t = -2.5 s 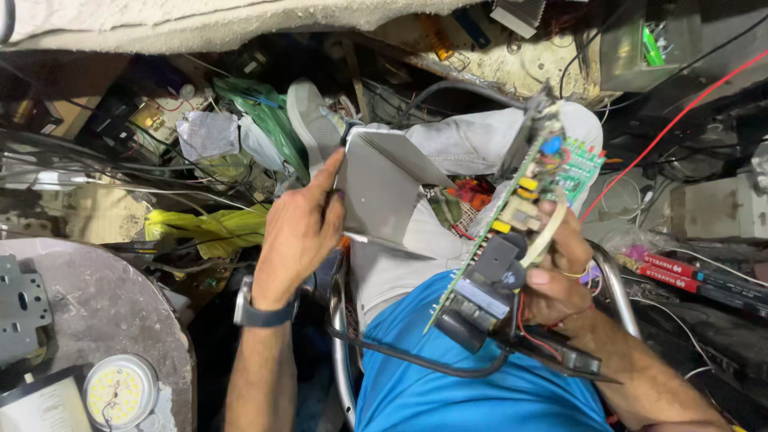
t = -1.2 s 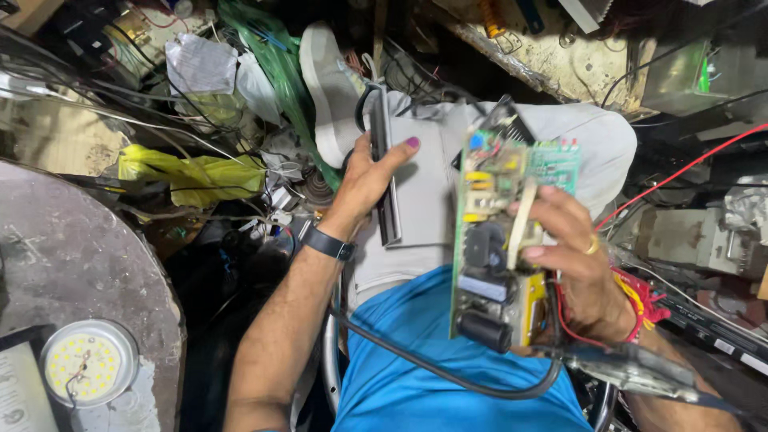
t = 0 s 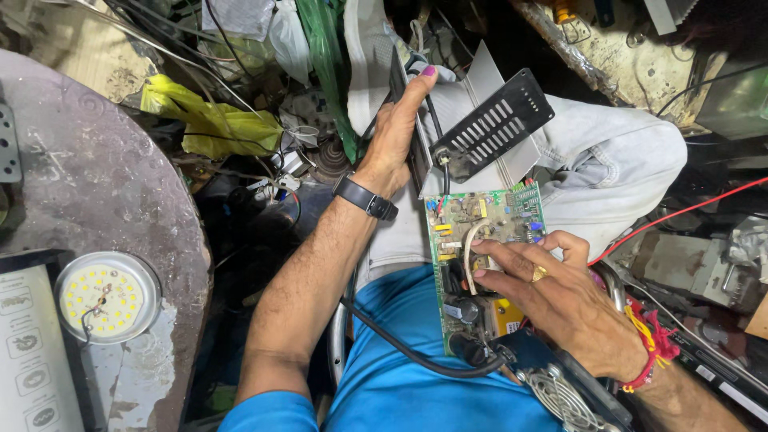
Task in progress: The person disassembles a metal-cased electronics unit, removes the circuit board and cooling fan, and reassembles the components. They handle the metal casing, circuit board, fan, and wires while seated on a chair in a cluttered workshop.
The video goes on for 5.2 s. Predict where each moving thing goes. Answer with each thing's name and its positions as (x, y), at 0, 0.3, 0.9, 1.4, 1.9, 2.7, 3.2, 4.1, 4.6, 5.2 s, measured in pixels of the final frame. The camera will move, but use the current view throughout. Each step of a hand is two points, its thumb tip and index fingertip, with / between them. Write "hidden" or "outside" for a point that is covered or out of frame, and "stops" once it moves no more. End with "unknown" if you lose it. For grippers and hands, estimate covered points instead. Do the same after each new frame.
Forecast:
grey metal casing: (462, 108) (471, 108) (464, 109) (464, 94) (477, 108) (476, 99) (457, 95) (499, 131) (521, 118) (501, 193)
green circuit board: (486, 258) (494, 257) (486, 256) (495, 247) (487, 250) (483, 249) (485, 239) (499, 191) (506, 176) (495, 194)
black vented end plate: (492, 125) (500, 125) (494, 127) (497, 121) (503, 131) (494, 123) (479, 121) (493, 77) (519, 65) (512, 77)
black plate with cooling fan: (558, 390) (560, 390) (556, 381) (561, 372) (552, 366) (543, 366) (542, 358) (520, 328) (516, 310) (515, 318)
black power cable: (414, 356) (417, 352) (414, 346) (424, 340) (423, 340) (413, 341) (408, 325) (435, 286) (441, 274) (426, 281)
left hand: (427, 74)/(428, 89) (431, 83)/(417, 92) (428, 85)/(421, 95) (428, 78)/(432, 82) (450, 78)/(434, 80) (444, 77)/(432, 81) (424, 100)/(425, 103) (450, 125)/(449, 103) (481, 176)/(473, 137) (466, 194)/(465, 145)
right hand: (497, 356)/(484, 269) (502, 356)/(486, 265) (506, 325)/(481, 261) (522, 315)/(486, 266) (491, 343)/(493, 267) (484, 339)/(493, 264) (506, 351)/(484, 265) (527, 304)/(484, 234) (525, 274)/(488, 213) (592, 152)/(616, 83)

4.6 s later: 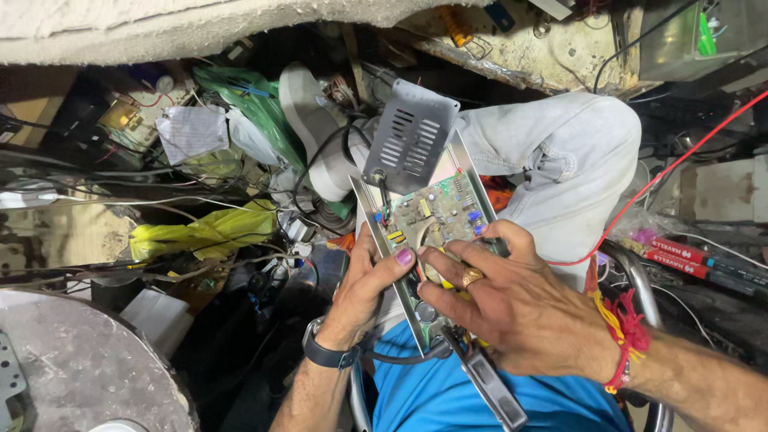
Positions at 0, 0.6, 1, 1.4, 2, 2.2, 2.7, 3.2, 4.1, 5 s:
grey metal casing: (434, 180) (445, 251) (448, 257) (436, 252) (442, 250) (441, 249) (436, 249) (434, 246) (449, 245) (456, 268)
green circuit board: (438, 240) (440, 254) (446, 261) (430, 255) (434, 251) (432, 247) (437, 243) (432, 234) (448, 228) (452, 262)
black vented end plate: (410, 138) (414, 144) (418, 132) (395, 146) (367, 153) (367, 151) (374, 154) (375, 155) (392, 157) (380, 170)
black plate with cooling fan: (484, 378) (493, 379) (494, 381) (486, 359) (507, 361) (510, 351) (514, 355) (512, 350) (522, 363) (527, 366)
black power cable: (402, 360) (398, 364) (401, 368) (395, 360) (401, 366) (402, 367) (407, 366) (409, 365) (415, 369) (419, 380)
left hand: (408, 255)/(404, 205) (407, 268)/(401, 212) (420, 273)/(417, 219) (403, 262)/(406, 225) (406, 269)/(406, 220) (414, 275)/(408, 219) (430, 283)/(414, 229) (428, 279)/(412, 233) (435, 277)/(428, 238) (443, 300)/(429, 250)
right hand: (489, 330)/(429, 286) (499, 205)/(495, 136) (439, 106)/(441, 98) (449, 135)/(455, 96) (486, 312)/(508, 241) (481, 315)/(509, 248) (488, 294)/(448, 272) (458, 294)/(427, 246) (466, 283)/(454, 259) (438, 237)/(427, 198)

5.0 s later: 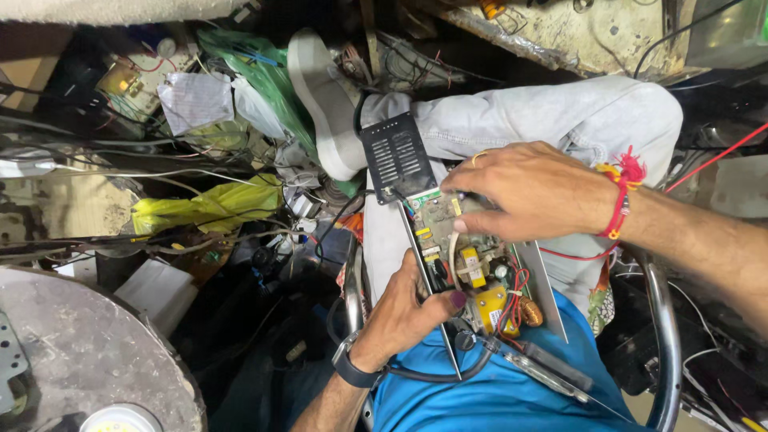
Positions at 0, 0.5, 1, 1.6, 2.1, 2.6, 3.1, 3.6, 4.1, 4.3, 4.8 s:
grey metal casing: (474, 264) (430, 233) (433, 236) (444, 236) (439, 259) (427, 246) (431, 228) (411, 210) (405, 175) (407, 171) (472, 237)
green circuit board: (470, 258) (424, 228) (423, 215) (432, 218) (415, 232) (430, 233) (427, 214) (410, 204) (384, 143) (385, 142) (452, 215)
black vented end plate: (397, 157) (348, 163) (353, 170) (355, 176) (329, 187) (320, 194) (326, 187) hidden hidden hidden (354, 178)
black plate with cooling fan: (546, 370) (516, 310) (511, 263) (522, 265) (487, 208) (473, 174) (384, 111) hidden hidden hidden (392, 148)
black power cable: (432, 378) (407, 353) (415, 338) (427, 338) (393, 318) (357, 266) (327, 150) (317, 184) hidden hidden hidden
left hand: (460, 298)/(446, 244) (404, 261)/(420, 239) (413, 238)/(447, 238) (417, 246)/(451, 246) (370, 216)/(425, 265) (359, 303)/(351, 270) (303, 174)/(304, 167) (409, 251)/(350, 182) (369, 192)/(340, 166) (372, 192)/(342, 167) (448, 295)/(444, 250)
right hand: (458, 232)/(447, 189) (515, 252)/(497, 177) (469, 283)/(490, 198) (496, 274)/(497, 206) (516, 233)/(503, 220) (504, 214)/(501, 215) (493, 203)/(482, 154) (452, 153)/(437, 129) (424, 76)/(429, 101) (433, 80)/(437, 110) (503, 212)/(487, 192)

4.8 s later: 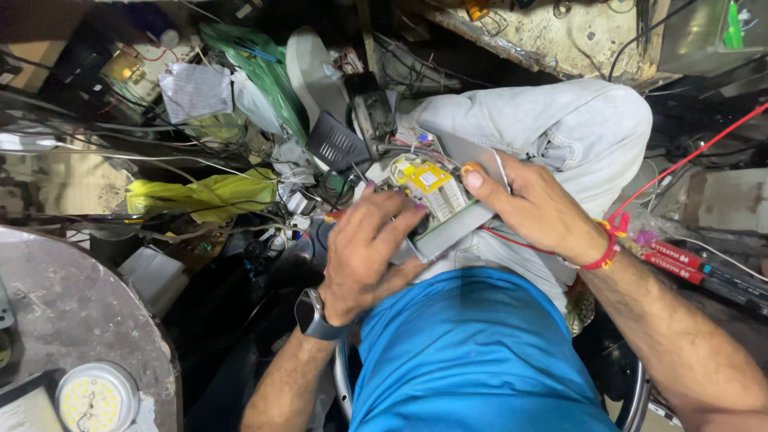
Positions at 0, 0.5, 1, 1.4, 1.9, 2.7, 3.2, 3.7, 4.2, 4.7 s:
grey metal casing: (444, 204) (437, 216) (407, 232) (393, 251) (397, 222) (441, 220) (426, 210) (409, 160) (411, 169) (401, 165)
green circuit board: (426, 182) (428, 204) (411, 219) (387, 234) (382, 205) (438, 203) (422, 194) (407, 160) (409, 166) (400, 161)
black vented end plate: (336, 144) (337, 137) (325, 113) (266, 134) (286, 125) (343, 152) (274, 118) (272, 109) (283, 124) hidden
black plate with cooling fan: (372, 116) (378, 115) (346, 169) (346, 270) (388, 296) (458, 316) (433, 302) (419, 264) (421, 247) (462, 224)
black power cable: hidden hidden hidden (288, 213) (305, 223) (369, 289) (353, 281) (346, 251) (352, 248) (324, 257)
left hand: (421, 259)/(416, 212) (418, 305)/(373, 238) (280, 183)/(326, 156) (313, 243)/(324, 200) (356, 239)/(350, 189) (403, 221)/(358, 160) (375, 218)/(329, 172) (413, 272)/(382, 229) (302, 147)/(309, 101) (442, 314)/(413, 211)
right hand: (472, 178)/(462, 166) (476, 220)/(457, 204) (459, 286)/(464, 204) (448, 301)/(466, 176) (424, 288)/(408, 291) (504, 139)/(487, 96) (453, 141)/(442, 108) (438, 139)/(424, 86) (451, 163)/(439, 105) (436, 169)/(424, 111)

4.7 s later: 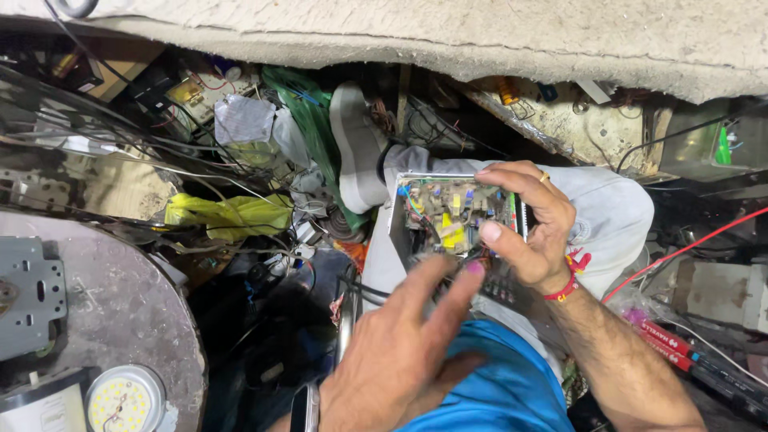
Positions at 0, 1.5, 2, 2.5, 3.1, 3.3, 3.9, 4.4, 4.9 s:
grey metal casing: (456, 222) (419, 196) (438, 179) (447, 181) (458, 176) (441, 171) stops
green circuit board: (456, 218) (411, 227) (432, 223) (435, 216) (453, 215) (450, 212) (461, 221) (458, 229) hidden
black plate with cooling fan: (504, 286) (396, 293) (408, 301) (417, 293) stops
black power cable: (370, 292) (353, 288) hidden hidden hidden hidden hidden hidden hidden
small metal clip: hidden hidden hidden hidden (543, 153) (447, 175) hidden hidden hidden
left hand: (477, 367)/(475, 267) (374, 175)/(381, 144) (405, 214)/(409, 207) (408, 208)/(415, 201) (421, 211)/(409, 209) (423, 209)/(408, 206) (427, 209)/(405, 202) (429, 213)/(407, 205) (427, 219)/(407, 195)
right hand: (489, 232)/(485, 181) (456, 183)/(453, 159) (488, 161)/(476, 136) (694, 78)/(722, 57) (563, 159)/(568, 145) (458, 181)/(447, 168) (441, 173)/(445, 165) stops

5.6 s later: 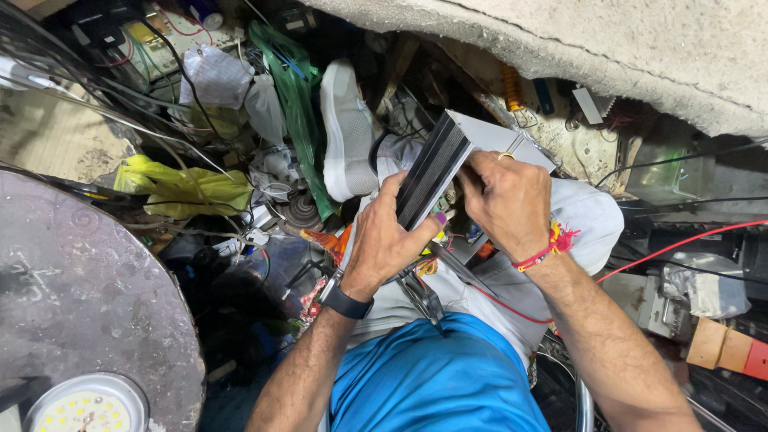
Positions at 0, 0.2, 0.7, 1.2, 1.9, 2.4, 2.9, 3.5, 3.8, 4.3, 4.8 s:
green circuit board: hidden hidden (454, 226) (452, 224) (444, 208) stops
small metal clip: hidden hidden hidden hidden (463, 164) (471, 177) (471, 182) (466, 190) (465, 193) stops
left hand: (436, 218)/(409, 173) (430, 224)/(412, 169) (431, 221)/(417, 168) (429, 221)/(416, 170) (424, 222)/(413, 167) stops
right hand: (462, 168)/(467, 164) (459, 168)/(474, 170) (461, 171)/(464, 161) (455, 164)/(470, 166) (476, 172)/(465, 156) (478, 185)/(475, 165) (473, 191)/(473, 172) (473, 198)/(466, 180) (467, 202)/(466, 183) (464, 203)/(466, 185) (466, 208)/(477, 171)

